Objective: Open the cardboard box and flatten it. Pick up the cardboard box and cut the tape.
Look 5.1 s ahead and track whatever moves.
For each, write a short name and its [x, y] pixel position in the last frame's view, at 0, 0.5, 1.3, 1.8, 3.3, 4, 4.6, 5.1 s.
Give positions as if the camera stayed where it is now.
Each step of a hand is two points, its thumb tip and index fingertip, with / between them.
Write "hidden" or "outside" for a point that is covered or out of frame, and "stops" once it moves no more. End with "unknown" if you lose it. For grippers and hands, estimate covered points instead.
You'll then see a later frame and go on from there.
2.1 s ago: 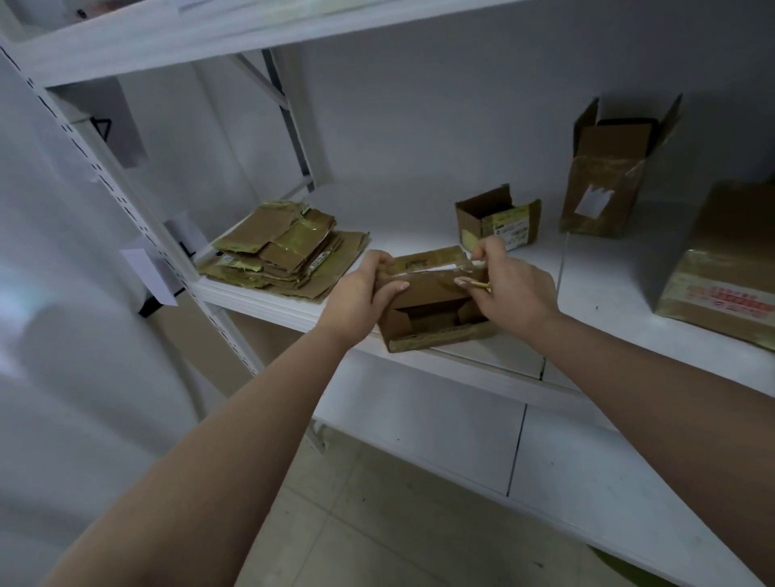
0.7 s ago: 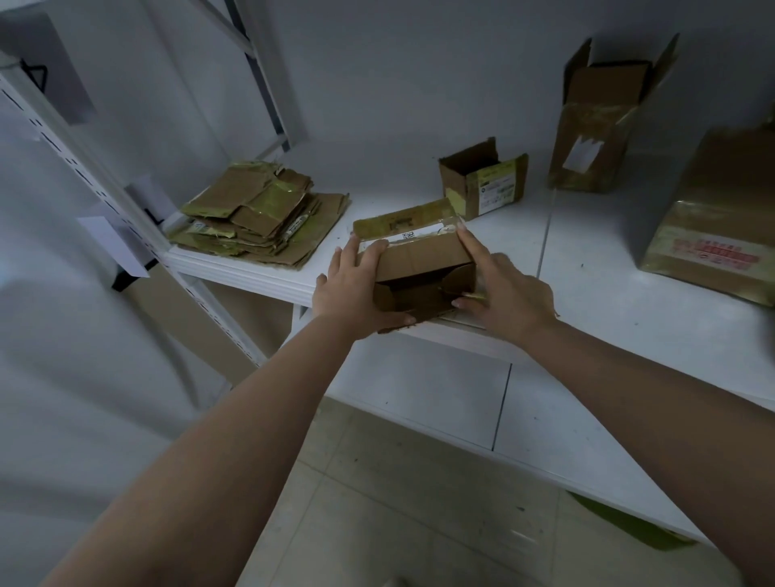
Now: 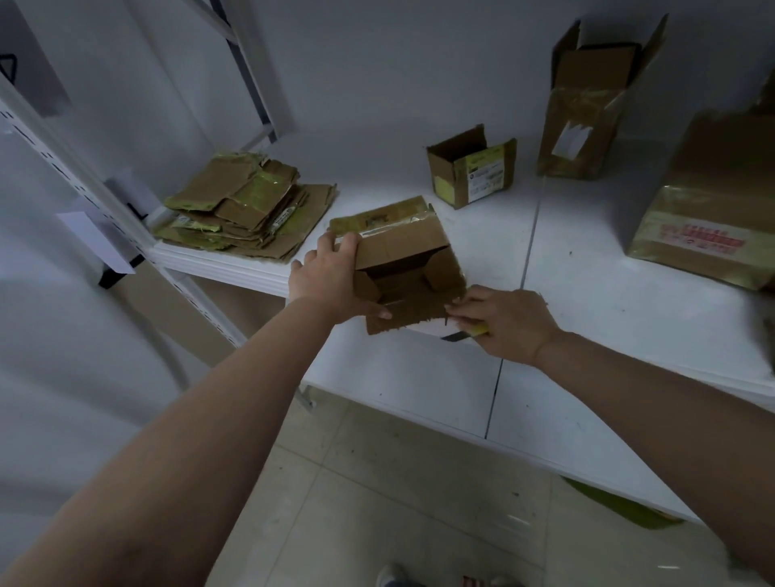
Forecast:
brown cardboard box with white shipping label: [395, 263] [421, 252] [379, 278] [383, 280] [450, 269] [457, 262] [374, 223] [213, 135]
yellow utility knife: [472, 330] [459, 318] [437, 299] [425, 282] [468, 271] [517, 231] [437, 209] [267, 139]
left hand: [389, 316]/[355, 241] [408, 271]/[388, 231] [346, 320]/[336, 319] [405, 295]/[382, 258] [455, 281]/[438, 243] [421, 260]/[380, 238] [356, 232]/[299, 197] [185, 148]/[142, 100]
right hand: [460, 326]/[448, 312] [432, 260]/[478, 214] [414, 311]/[413, 291] [434, 283]/[403, 256] [464, 271]/[467, 236] [518, 238]/[511, 232] [438, 216]/[442, 208] [262, 143]/[258, 126]

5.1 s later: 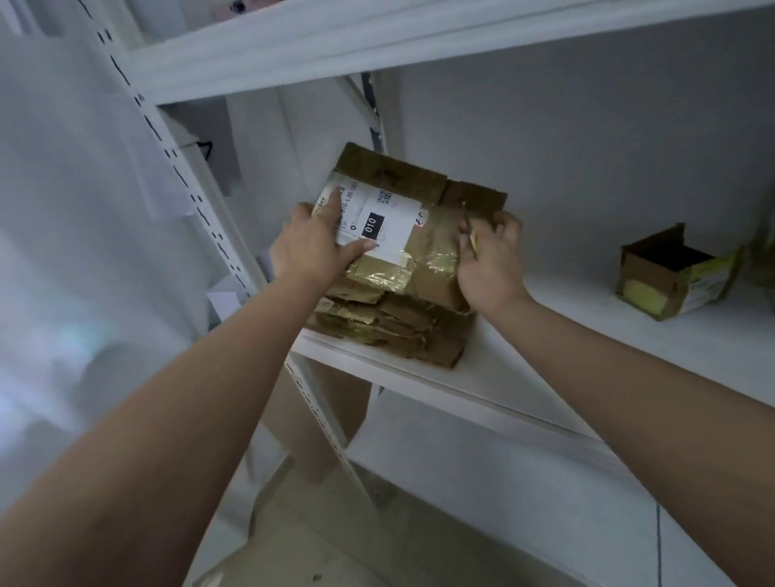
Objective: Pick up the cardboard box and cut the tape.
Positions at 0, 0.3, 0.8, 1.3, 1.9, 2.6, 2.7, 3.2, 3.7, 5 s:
brown cardboard box with white shipping label: [406, 228] [385, 253] [393, 283] [395, 298] [396, 292] [385, 277] stops
small cardboard box with yellow tape: [676, 274] [676, 274] [676, 274] [676, 274] [676, 274] [676, 274] [676, 274] [692, 287] [640, 318] [635, 321]
yellow utility knife: [471, 236] [432, 262] [415, 299] [418, 311] [464, 279] [672, 299] [726, 299] outside outside [727, 314]
left hand: [374, 239]/[334, 188] [358, 259]/[330, 222] [383, 281]/[382, 249] [387, 295]/[385, 271] [404, 304]/[387, 273] [574, 275]/[567, 262] [635, 280]/[627, 267] [704, 276]/[692, 282] [638, 300]/[621, 283] [675, 303]/[669, 277]
right hand: [468, 241]/[459, 221] [424, 259]/[424, 250] [420, 306]/[412, 272] [418, 312]/[413, 277] [455, 270]/[452, 287] [666, 294]/[658, 298] [719, 303]/[708, 300] outside [773, 316]/outside [725, 322]/[726, 336]

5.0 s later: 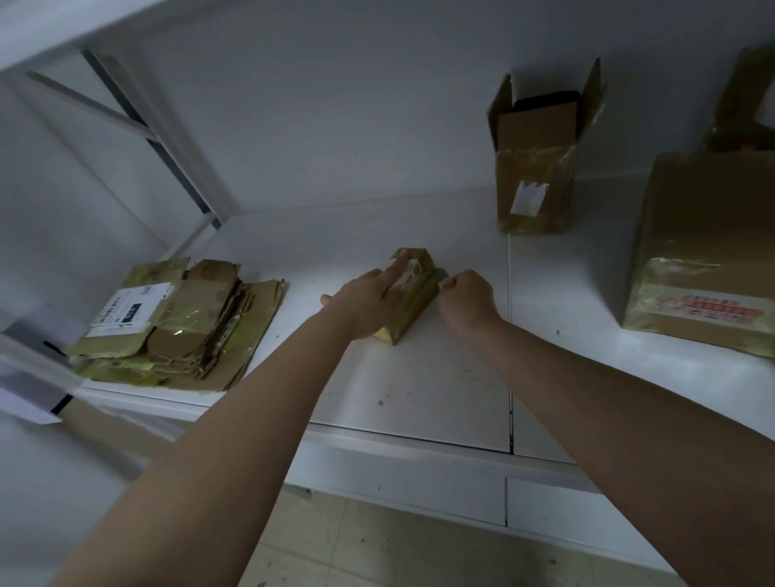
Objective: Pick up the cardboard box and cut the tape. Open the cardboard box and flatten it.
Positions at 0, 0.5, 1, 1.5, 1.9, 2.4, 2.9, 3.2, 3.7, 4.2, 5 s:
small cardboard box with yellow tape: [403, 294] [400, 294] [401, 291] [399, 293] [398, 292] [397, 292] [385, 296] stops
yellow utility knife: [444, 278] [433, 270] [427, 317] [426, 334] [420, 334] [414, 337] [450, 316] [450, 308] [435, 309] [453, 293] [428, 296]
left hand: [400, 279]/[403, 253] [395, 276]/[399, 251] [393, 275]/[394, 252] [406, 276]/[398, 257] [408, 274]/[400, 256] [405, 272]/[401, 254] [367, 302]/[395, 265] [364, 297]/[386, 267] [363, 294]/[390, 267] [366, 308]/[385, 264] [365, 290]/[385, 266]
right hand: [448, 284]/[443, 299] [436, 273]/[432, 281] [425, 306]/[420, 321] [420, 320]/[418, 342] [418, 335]/[425, 342] [415, 344]/[416, 325] [448, 321]/[456, 319] [455, 308]/[460, 303] [440, 312]/[442, 305] [451, 296]/[456, 295] [444, 295]/[431, 296]

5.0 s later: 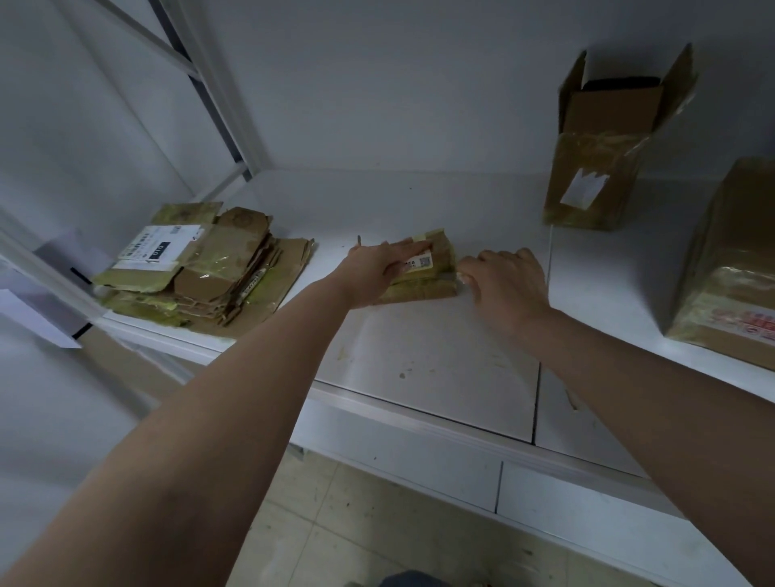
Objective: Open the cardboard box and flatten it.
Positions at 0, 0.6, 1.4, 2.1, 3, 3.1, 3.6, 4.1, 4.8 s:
yellow utility knife: [463, 276] [481, 276] [459, 294] [473, 296] [466, 284] [468, 283] [484, 263] [447, 281] [436, 269]
left hand: [399, 261]/[423, 239] [402, 263]/[426, 238] [404, 266]/[430, 241] [407, 283]/[426, 240] [409, 282]/[426, 242] [410, 284]/[428, 243] [408, 291]/[426, 244] [401, 284]/[409, 239] [398, 268]/[405, 220]
right hand: [481, 277]/[465, 277] [500, 276]/[488, 277] [493, 317]/[473, 313] [492, 304]/[480, 299] [517, 323]/[488, 309] [520, 329]/[489, 310] [478, 272]/[485, 257] [444, 281]/[432, 251] [426, 270]/[424, 229]

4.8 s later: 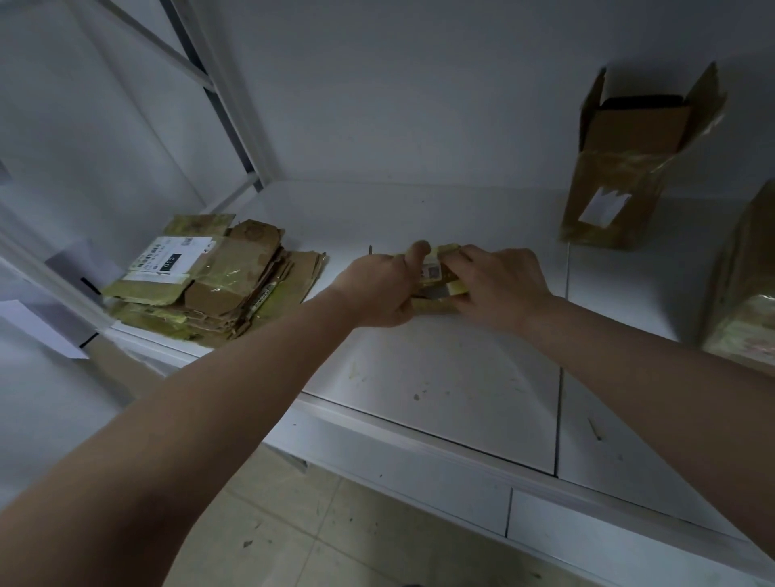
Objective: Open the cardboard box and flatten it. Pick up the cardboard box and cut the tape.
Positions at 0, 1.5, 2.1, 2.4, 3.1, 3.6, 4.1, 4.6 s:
yellow utility knife: [452, 288] [453, 307] [452, 297] [464, 270] [440, 279] [425, 307] [439, 320] [428, 321]
left hand: [413, 285]/[421, 237] [407, 298]/[394, 283] [406, 291]/[389, 285] [400, 317]/[398, 262] [408, 302]/[397, 248] [409, 322]/[408, 268] [405, 293]/[408, 274] [402, 290]/[408, 273]
right hand: [442, 289]/[440, 247] [484, 305]/[473, 293] [476, 296]/[462, 284] [474, 271]/[454, 251] [452, 290]/[457, 276] [446, 294]/[422, 279] [444, 326]/[456, 315] [437, 324]/[449, 319]

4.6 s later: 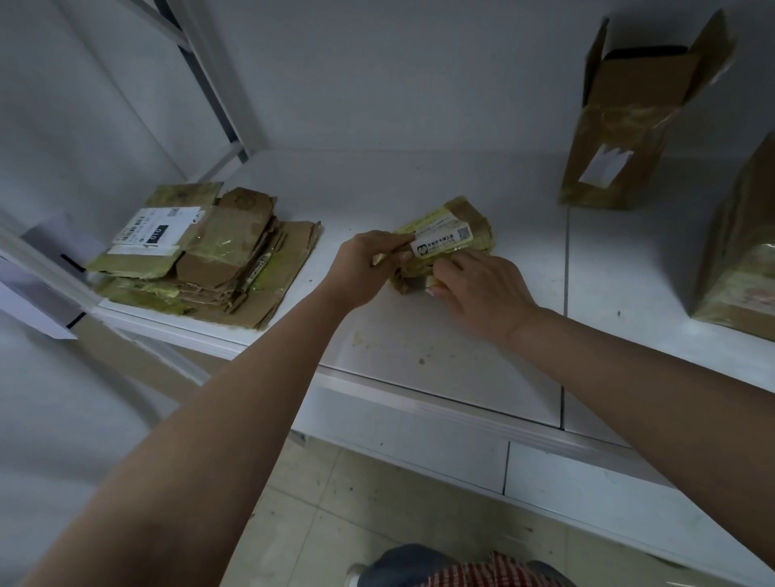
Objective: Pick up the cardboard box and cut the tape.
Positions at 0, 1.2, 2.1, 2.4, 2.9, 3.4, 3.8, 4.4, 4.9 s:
small cardboard box with yellow tape: [440, 243] [438, 244] [444, 243] [444, 248] [457, 248] [443, 243] [461, 247] [460, 247] [453, 260]
yellow utility knife: [431, 286] [428, 285] [482, 254] [475, 269] [478, 255] [491, 215] [473, 225] [503, 201] [468, 244]
left hand: [404, 256]/[409, 238] [404, 256]/[408, 241] [422, 278]/[410, 235] [424, 290]/[405, 262] [434, 268]/[428, 244] [425, 214]/[411, 204] [448, 228]/[442, 201] [446, 233]/[425, 194] [434, 250]/[402, 214]
right hand: [440, 289]/[452, 282] [440, 292]/[446, 285] [468, 264]/[475, 221] [465, 274]/[464, 239] [469, 258]/[482, 239] [467, 212]/[486, 214] [461, 224]/[448, 181] [471, 193]/[481, 181] [460, 242]/[461, 249]

